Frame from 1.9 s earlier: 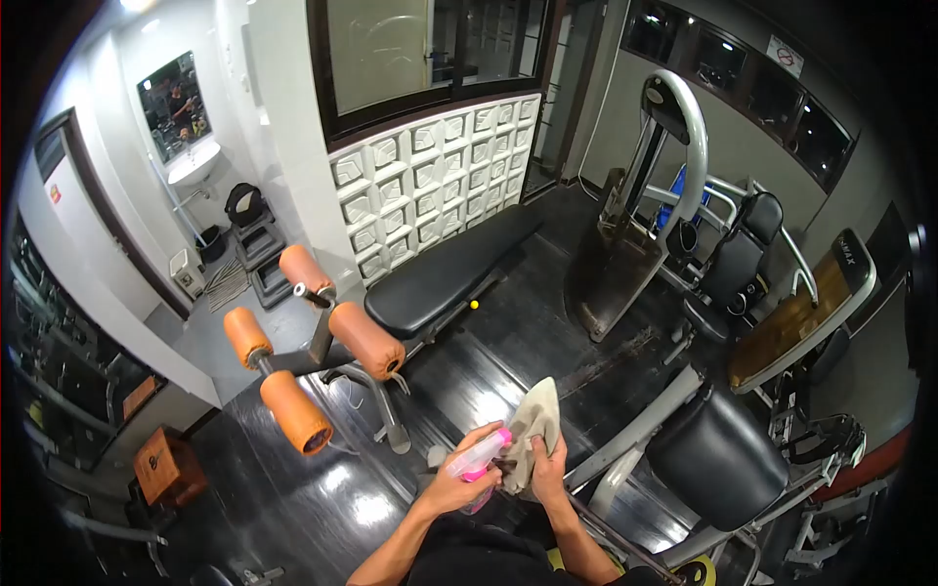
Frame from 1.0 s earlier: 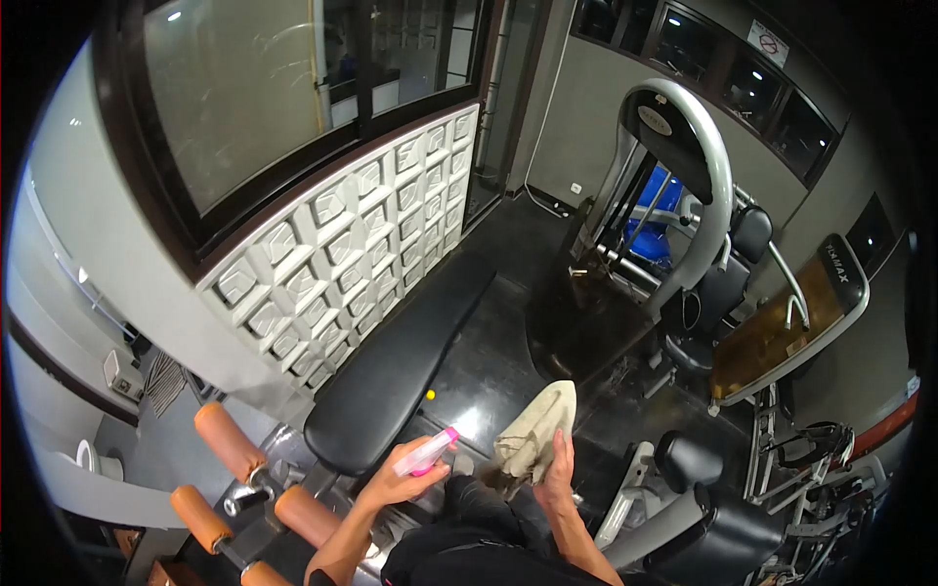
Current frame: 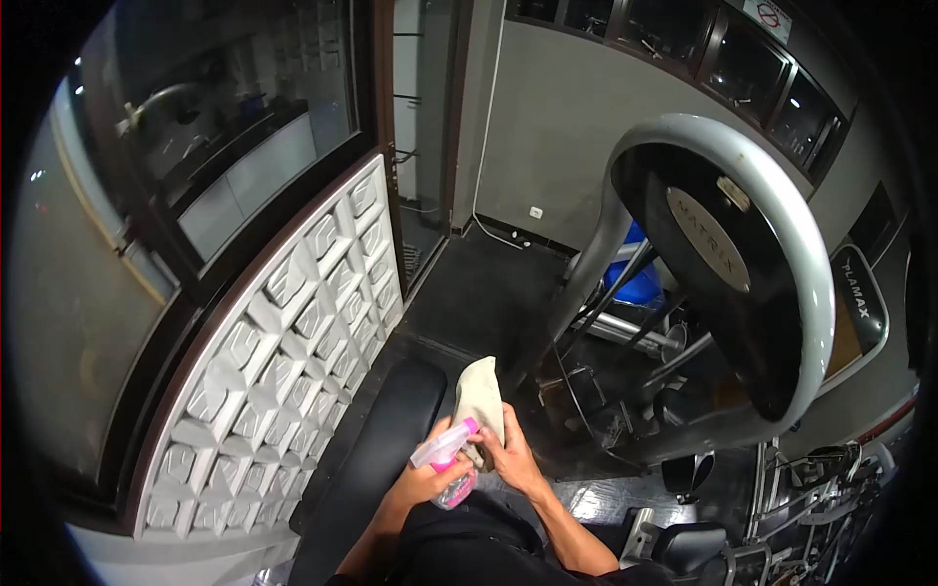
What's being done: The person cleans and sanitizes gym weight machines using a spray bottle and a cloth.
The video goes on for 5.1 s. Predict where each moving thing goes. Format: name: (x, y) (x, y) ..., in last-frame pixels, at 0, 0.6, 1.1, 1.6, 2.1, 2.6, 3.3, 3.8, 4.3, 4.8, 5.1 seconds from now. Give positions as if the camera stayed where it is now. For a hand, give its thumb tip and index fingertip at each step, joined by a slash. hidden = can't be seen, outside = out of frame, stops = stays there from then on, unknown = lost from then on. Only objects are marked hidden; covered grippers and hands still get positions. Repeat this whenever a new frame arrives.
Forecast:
clear spray bottle with pink nozzle: (448, 459) (479, 286) (527, 229) (550, 205) (570, 224) (582, 243) (581, 244) (572, 240) (563, 239) (558, 240) (555, 240)
beige cleaning cloth: (481, 403) (497, 252) (527, 212) (520, 184) (552, 201) (570, 210) (583, 237) (611, 258) (611, 249) (603, 262) (570, 268)
left hand: (470, 466)/(463, 420) (492, 288)/(490, 271) (535, 244)/(535, 228) (514, 197)/(522, 188) (548, 201)/(552, 197) (572, 200)/(575, 211) (590, 233)/(587, 243) (601, 253)/(610, 255) (602, 252)/(614, 257) (595, 258)/(602, 263) (576, 270)/(580, 276)
right hand: (482, 431)/(484, 407) (509, 266)/(520, 245) (519, 236)/(532, 216) (549, 199)/(562, 205) (575, 221)/(577, 224) (586, 239)/(586, 245) (588, 244)/(585, 248) (580, 241)/(576, 245) (570, 241)/(567, 245) (566, 242)/(562, 245) (563, 242)/(560, 246)

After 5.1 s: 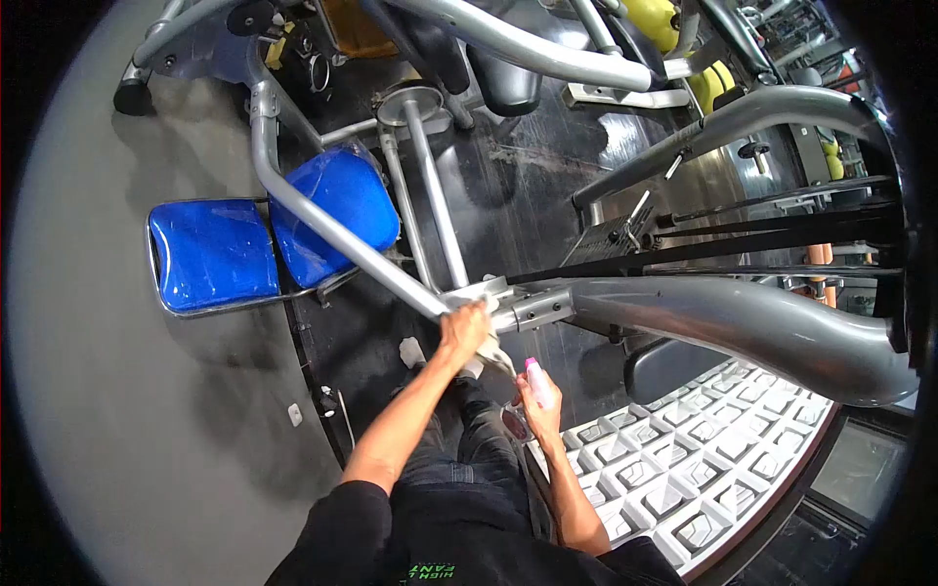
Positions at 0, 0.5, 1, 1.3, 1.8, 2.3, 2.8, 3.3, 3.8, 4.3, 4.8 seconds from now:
clear spray bottle with pink nozzle: (531, 394) (554, 411) (550, 412) (542, 416) (522, 375) (462, 376) (458, 384) (436, 401) (418, 399) (361, 399) (334, 351)
beige cleaning cloth: (484, 331) (496, 318) (437, 308) (471, 300) (522, 330) (472, 333) (476, 338) (483, 327) (467, 313) (403, 282) (341, 250)
left hand: (484, 319)/(478, 305) (504, 308)/(503, 302) (476, 302)/(470, 298) (502, 310)/(504, 301) (502, 391)/(512, 349) (481, 390)/(468, 361) (482, 386)/(465, 361) (453, 404)/(449, 393) (434, 401)/(425, 385) (378, 397)/(371, 388) (352, 353)/(336, 333)
right hand: (520, 378)/(520, 378) (544, 393)/(543, 394) (538, 397)/(539, 399) (531, 400)/(531, 403) (498, 372)/(516, 355) (485, 377)/(493, 337) (479, 344)/(482, 329) (461, 297)/(470, 299) (465, 314)/(470, 302) (409, 302)/(400, 285) (330, 251)/(323, 234)

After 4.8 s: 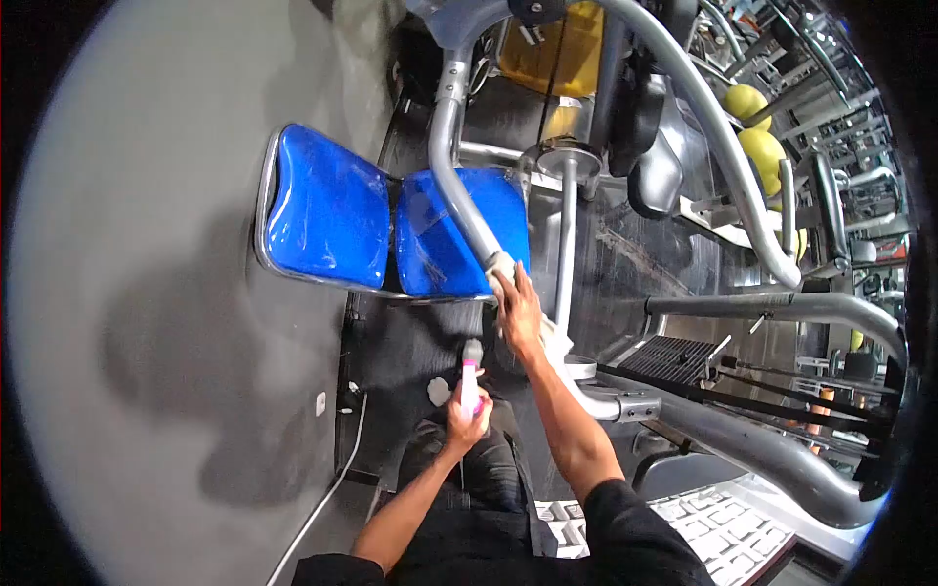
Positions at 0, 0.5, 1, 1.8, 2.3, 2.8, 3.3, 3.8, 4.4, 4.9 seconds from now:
clear spray bottle with pink nozzle: (471, 393) (470, 355) (458, 300) (427, 297) (440, 320) (442, 309) (422, 304) (420, 319) (418, 351) (417, 431)
beige cleaning cloth: (516, 297) (527, 327) (434, 154) (494, 248) (468, 175) (531, 293) (454, 146) (409, 122) (463, 173) (527, 343)
left hand: (489, 402)/(482, 377) (489, 364)/(474, 337) (480, 302)/(458, 282) (449, 291)/(437, 287) (461, 318)/(445, 302) (462, 306)/(445, 293) (443, 297)/(429, 289) (439, 312)/(420, 299) (439, 344)/(416, 328) (438, 430)/(422, 420)
right hand: (502, 292)/(502, 271) (527, 340)/(524, 321) (441, 166)/(433, 152) (503, 270)/(495, 252) (466, 154)/(461, 152) (517, 281)/(514, 280) (451, 137)/(454, 133) (426, 143)/(401, 129) (441, 212)/(447, 216) (521, 354)/(517, 353)

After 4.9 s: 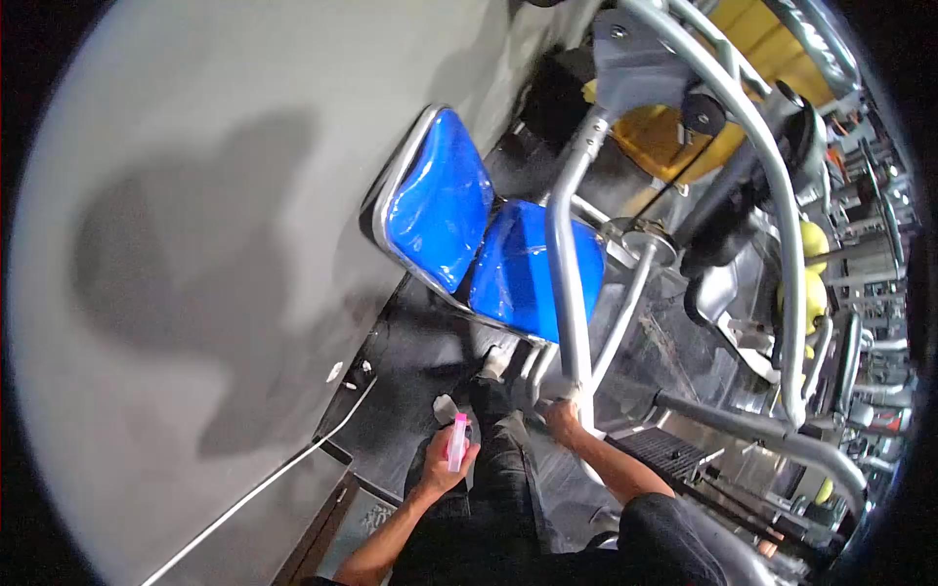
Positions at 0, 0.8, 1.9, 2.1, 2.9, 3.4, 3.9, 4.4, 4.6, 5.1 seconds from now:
clear spray bottle with pink nozzle: (457, 442) (504, 466) (526, 490) (532, 489) (558, 500) (569, 503) (576, 507) (570, 501) stops
beige cleaning cloth: (558, 394) (591, 390) (601, 453) (612, 455) (639, 468) (638, 470) (633, 468) (622, 457) (616, 455) (623, 436)
left hand: (477, 448)/(466, 434) (520, 476)/(523, 456) (540, 495)/(544, 478) (547, 496)/(550, 478) (567, 508)/(575, 489) (575, 511)/(586, 493) (580, 516)/(594, 493) (576, 510)/(585, 490) stops
right hand: (550, 402)/(546, 399) (579, 418)/(591, 390) (605, 461)/(595, 441) (614, 461)/(611, 441) (627, 488)/(626, 473) (626, 487)/(622, 476) (618, 485)/(615, 470) (627, 456)/(625, 452) (622, 458)/(620, 452) (629, 446)/(629, 444)

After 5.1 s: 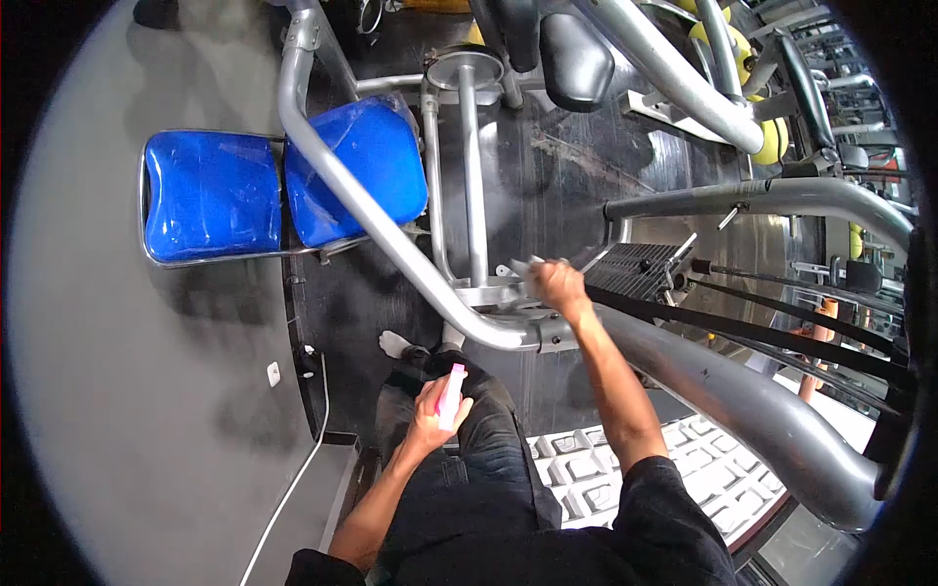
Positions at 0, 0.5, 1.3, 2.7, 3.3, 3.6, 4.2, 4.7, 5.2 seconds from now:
clear spray bottle with pink nozzle: (450, 397) (444, 398) (459, 394) (455, 398) (447, 405) (437, 406) (420, 410) (400, 397) (398, 384)
beige cleaning cloth: (529, 280) (546, 308) (569, 326) (547, 364) (562, 347) (539, 342) (520, 327) (489, 304) (485, 293)
left hand: (469, 402)/(462, 376) (462, 403)/(453, 378) (480, 400)/(478, 375) (473, 404)/(472, 381) (469, 409)/(465, 386) (461, 409)/(455, 385) (445, 410)/(435, 387) (427, 397)/(411, 371) (425, 387)/(412, 361)
right hand: (543, 288)/(545, 285) (557, 304)/(549, 300) (562, 360)/(578, 338) (527, 365)/(540, 359) (550, 349)/(575, 341) (538, 356)/(549, 327) (525, 345)/(523, 315) (496, 316)/(496, 294) (484, 303)/(485, 283)

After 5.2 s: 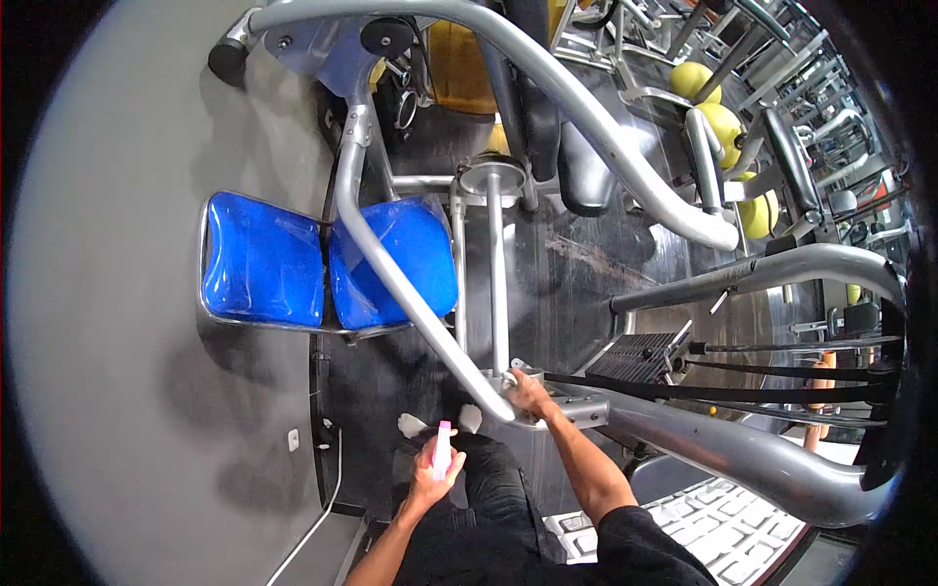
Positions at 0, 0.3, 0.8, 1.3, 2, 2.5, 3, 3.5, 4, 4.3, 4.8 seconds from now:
clear spray bottle with pink nozzle: (441, 451) (434, 448) (380, 449) (361, 439) (377, 385) (371, 358) (373, 347) (373, 355) (370, 362) (370, 381) (370, 447)
beige cleaning cloth: (509, 381) (525, 393) (499, 372) (522, 389) (479, 345) (432, 287) (477, 349) (430, 287) (418, 270) (443, 311) (482, 364)
left hand: (464, 454)/(454, 432) (456, 454)/(446, 431) (400, 455)/(392, 434) (380, 446)/(372, 426) (397, 390)/(389, 366) (391, 356)/(384, 355) (395, 345)/(386, 343) (393, 351)/(385, 349) (391, 359)/(382, 352) (392, 383)/(380, 367) (391, 455)/(380, 438)
right hand: (507, 390)/(509, 373) (521, 393)/(522, 378) (482, 361)/(485, 345) (507, 390)/(516, 384) (468, 352)/(477, 339) (426, 295)/(436, 280) (470, 352)/(469, 338) (430, 299)/(426, 283) (418, 283)/(416, 265) (445, 320)/(439, 302) (484, 382)/(481, 357)

